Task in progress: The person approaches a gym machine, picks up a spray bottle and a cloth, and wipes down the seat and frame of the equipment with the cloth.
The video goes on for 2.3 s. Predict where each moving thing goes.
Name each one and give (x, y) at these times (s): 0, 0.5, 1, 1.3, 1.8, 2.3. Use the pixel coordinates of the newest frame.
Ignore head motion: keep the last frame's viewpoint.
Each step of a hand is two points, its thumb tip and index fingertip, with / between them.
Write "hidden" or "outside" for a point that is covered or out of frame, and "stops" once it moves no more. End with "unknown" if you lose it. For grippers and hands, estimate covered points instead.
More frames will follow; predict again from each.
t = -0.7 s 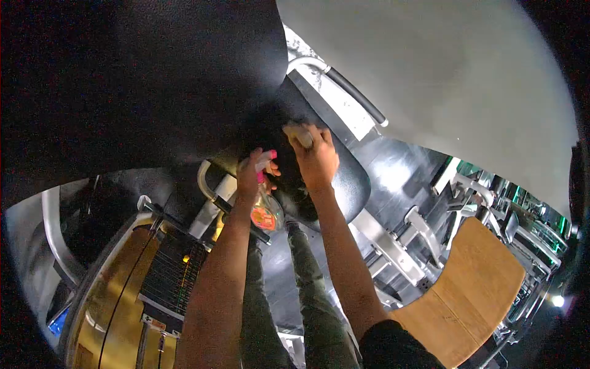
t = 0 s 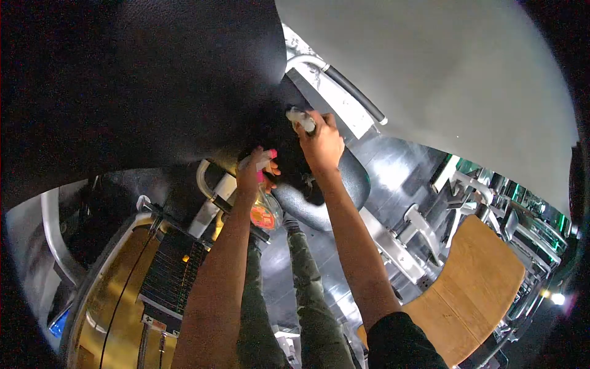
beige cleaning cloth: (301, 121) (311, 117) (326, 122) (325, 125) (321, 121) (328, 132)
right hand: (299, 124)/(309, 117) (306, 118)/(318, 111) (320, 119)/(338, 120) (318, 106)/(325, 113) (309, 96)/(316, 101) (325, 124)/(328, 122)

